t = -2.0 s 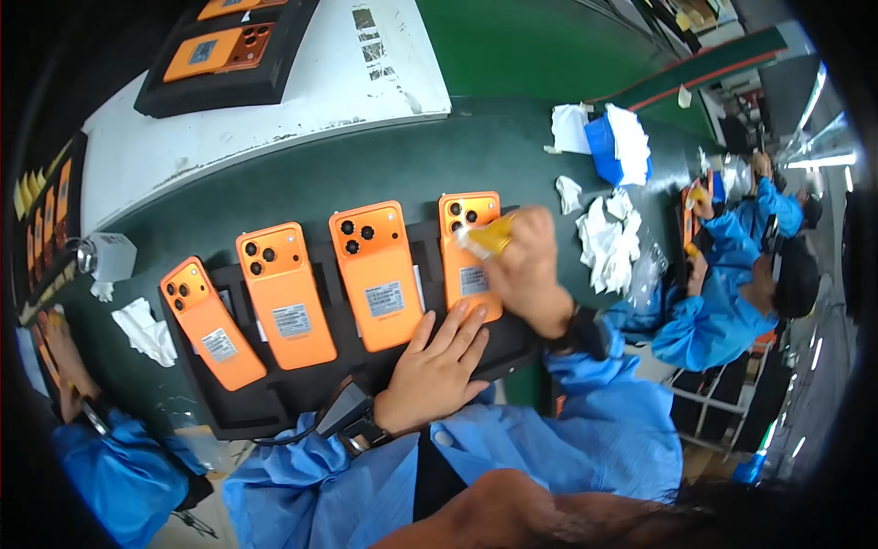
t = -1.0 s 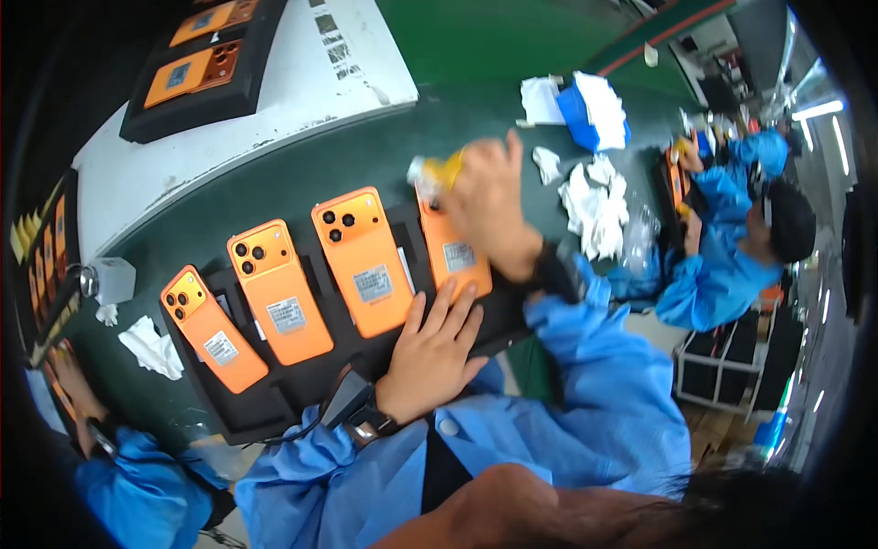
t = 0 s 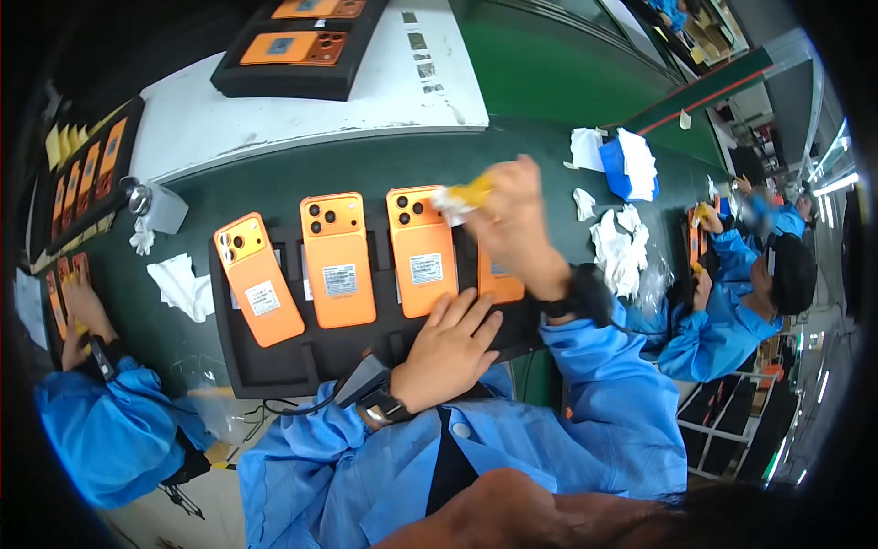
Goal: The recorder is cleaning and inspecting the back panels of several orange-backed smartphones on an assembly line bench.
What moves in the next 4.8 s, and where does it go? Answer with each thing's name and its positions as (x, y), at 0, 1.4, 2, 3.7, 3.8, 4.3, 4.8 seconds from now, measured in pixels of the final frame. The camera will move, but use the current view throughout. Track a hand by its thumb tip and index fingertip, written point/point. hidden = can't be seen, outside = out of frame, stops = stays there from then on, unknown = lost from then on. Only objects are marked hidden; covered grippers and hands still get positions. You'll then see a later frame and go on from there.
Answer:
crumpled white wipe: (450, 206) (436, 187) (418, 165) (356, 228) (346, 177) (272, 243) (237, 250)
left hand: (488, 360)/(493, 317) (463, 370)/(455, 324) (457, 357)/(454, 318) (434, 351)/(419, 305) (428, 351)/(415, 307) (342, 334)/(324, 294) (355, 342)/(334, 301)
right hand: (461, 206)/(467, 199) (445, 212)/(450, 207) (426, 180)/(430, 174) (370, 232)/(376, 220) (358, 195)/(368, 189) (278, 247)/(264, 244) (263, 257)/(268, 248)

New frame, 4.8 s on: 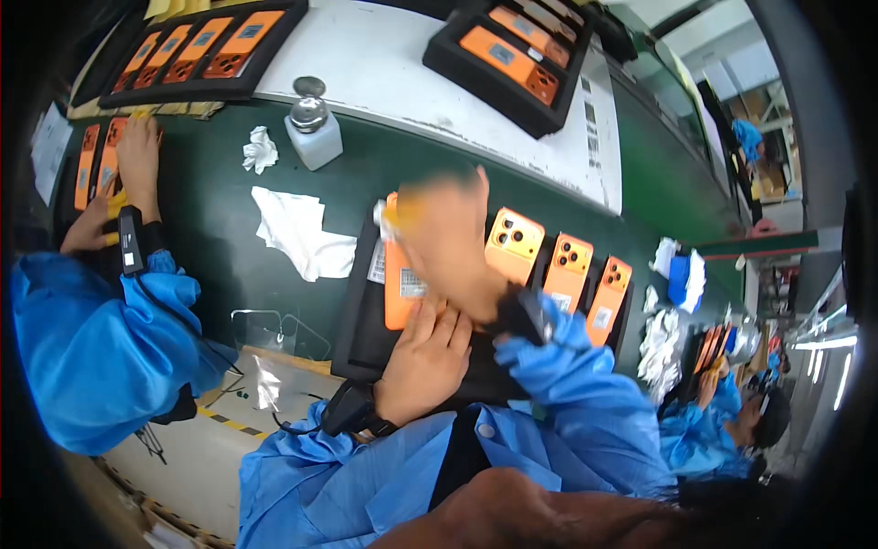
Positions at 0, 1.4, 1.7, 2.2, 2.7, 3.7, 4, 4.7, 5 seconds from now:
crumpled white wipe: (383, 218) (605, 253) (605, 347) (608, 334) (623, 348) (622, 345) (622, 340) (646, 219) (580, 283)
black foam tray of orange phones: (487, 295) (487, 295) (511, 306) (509, 320) (530, 337) (573, 343) (584, 339) (683, 258) (697, 218)
left hand: (464, 351)/(467, 309) (430, 323)/(436, 298) (376, 285)/(366, 254) (365, 258)/(347, 254) (382, 287)/(369, 278) (343, 291)/(345, 272) (337, 291)/(338, 256) (436, 101)/(452, 98) (543, 84)/(540, 82)
right hand: (412, 239)/(419, 232) (608, 258)/(612, 251) (607, 341)/(608, 336) (609, 331)/(611, 323) (624, 345)/(626, 335) (627, 340)/(630, 329) (625, 337)/(628, 327) (648, 219)/(656, 206) (583, 277)/(588, 266)

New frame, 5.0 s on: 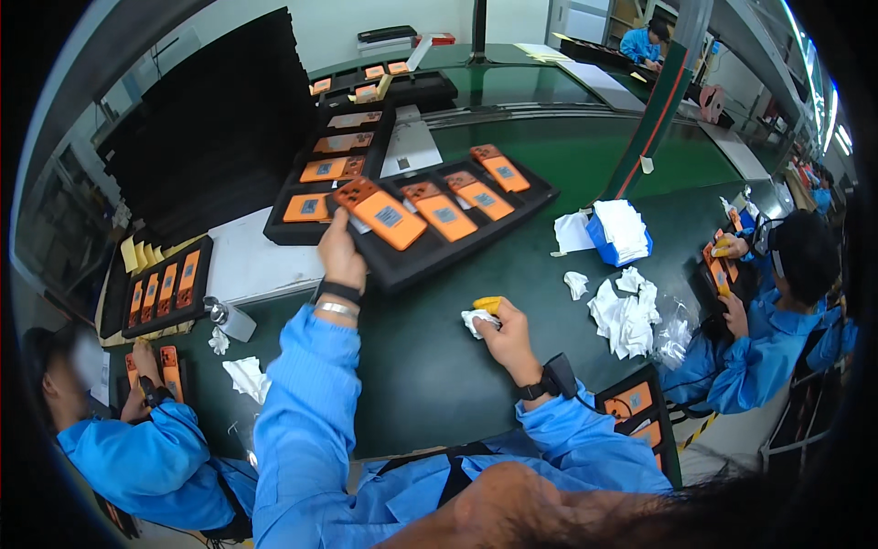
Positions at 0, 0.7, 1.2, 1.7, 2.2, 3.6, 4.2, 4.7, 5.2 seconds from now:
crumpled white wipe: (479, 323) (476, 321) (487, 314) (495, 309) (539, 327) (579, 325) stops
black foam tray of orange phones: (446, 213) (555, 203) stops
black foam tray of orange phones: (336, 162) (337, 160) (376, 207) (382, 204) (416, 284) (426, 399) stops
orange smartphone: (316, 207) (316, 207) (426, 247) (431, 242) (508, 315) (519, 384) (519, 369) (494, 385) (429, 399)
orange smartphone: (333, 169) (333, 169) (380, 211) (386, 208) (450, 289) (455, 397) (445, 383) (434, 393) (431, 395)
left hand: (342, 206)/(348, 202) (320, 246)/(305, 223) (404, 273)/(406, 250) (370, 269)/(368, 246) (472, 363)/(465, 345) (445, 432)/(449, 423) (471, 396)/(462, 350) (434, 401)/(417, 356) (428, 399)/(420, 363)
right hand: (476, 317)/(478, 304) (475, 317)/(476, 313) (485, 309)/(482, 300) (493, 305)/(490, 295) (535, 320)/(535, 307) (580, 330)/(586, 316) (515, 384)/(520, 357) (513, 374)/(516, 357) (450, 390)/(445, 368)

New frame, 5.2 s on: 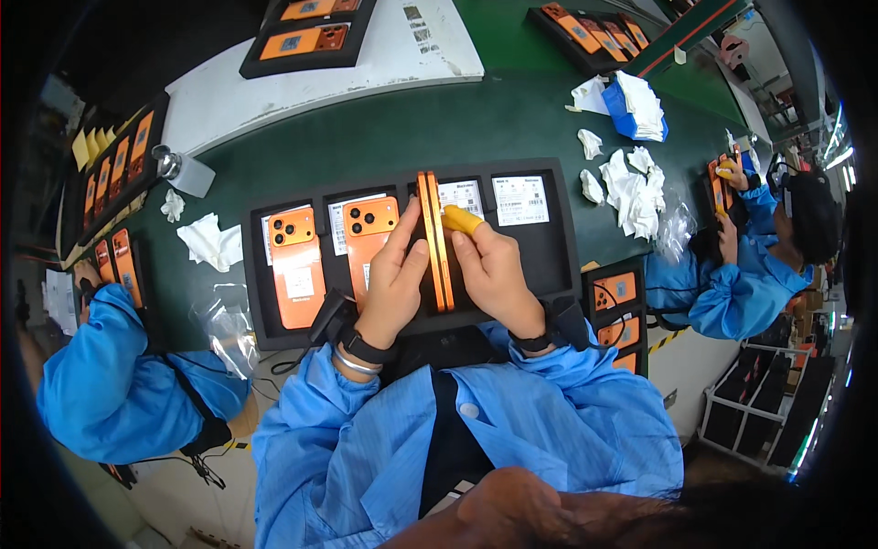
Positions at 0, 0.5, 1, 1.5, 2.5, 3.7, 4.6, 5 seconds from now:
orange smartphone: (440, 240) (447, 240) (458, 229) (461, 203) (467, 244) (471, 214) (467, 262) (454, 260)
orange smartphone: (431, 242) (436, 241) (442, 228) (446, 200) (456, 244) (459, 213) (454, 261) (445, 259)
left hand: (424, 247)/(415, 203) (425, 250)/(419, 207) (429, 246)/(423, 200) (425, 223)/(415, 166) (439, 275)/(436, 222) (429, 260)/(441, 199) (431, 303)/(438, 257) (434, 290)/(434, 255)
right hand: (454, 236)/(449, 208) (456, 239)/(454, 208) (473, 251)/(484, 201) (473, 240)/(480, 179) (473, 259)/(475, 217) (484, 252)/(494, 198) (489, 293)/(496, 252) (475, 288)/(475, 251)

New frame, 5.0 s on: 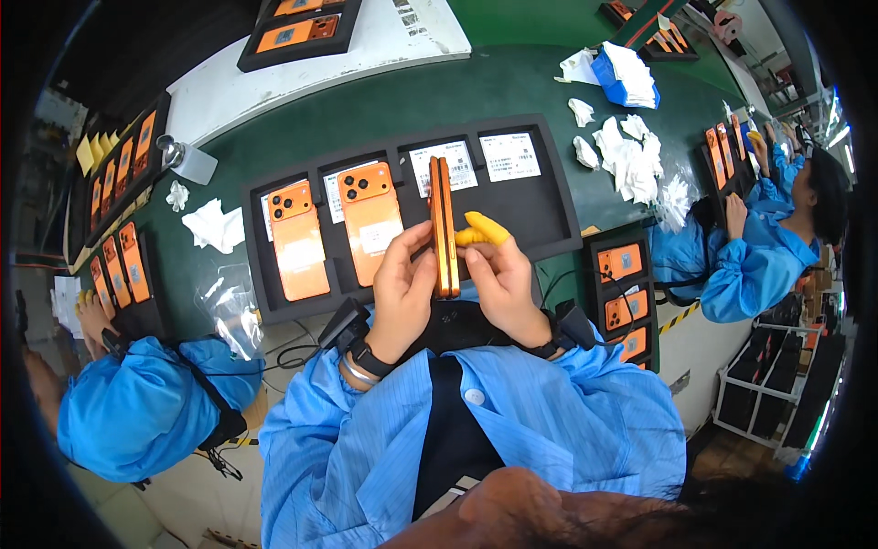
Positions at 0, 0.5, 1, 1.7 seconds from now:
orange smartphone: (449, 226) (460, 209) (458, 198) (511, 154)
orange smartphone: (439, 226) (449, 208) (447, 197) (437, 178)
left hand: (430, 257)/(428, 223) (441, 225)/(434, 184) (454, 222)/(429, 165) (423, 194)/(398, 140)
right hand: (471, 253)/(469, 216) (468, 214)/(458, 182) (462, 208)/(463, 165) (504, 165)/(522, 138)

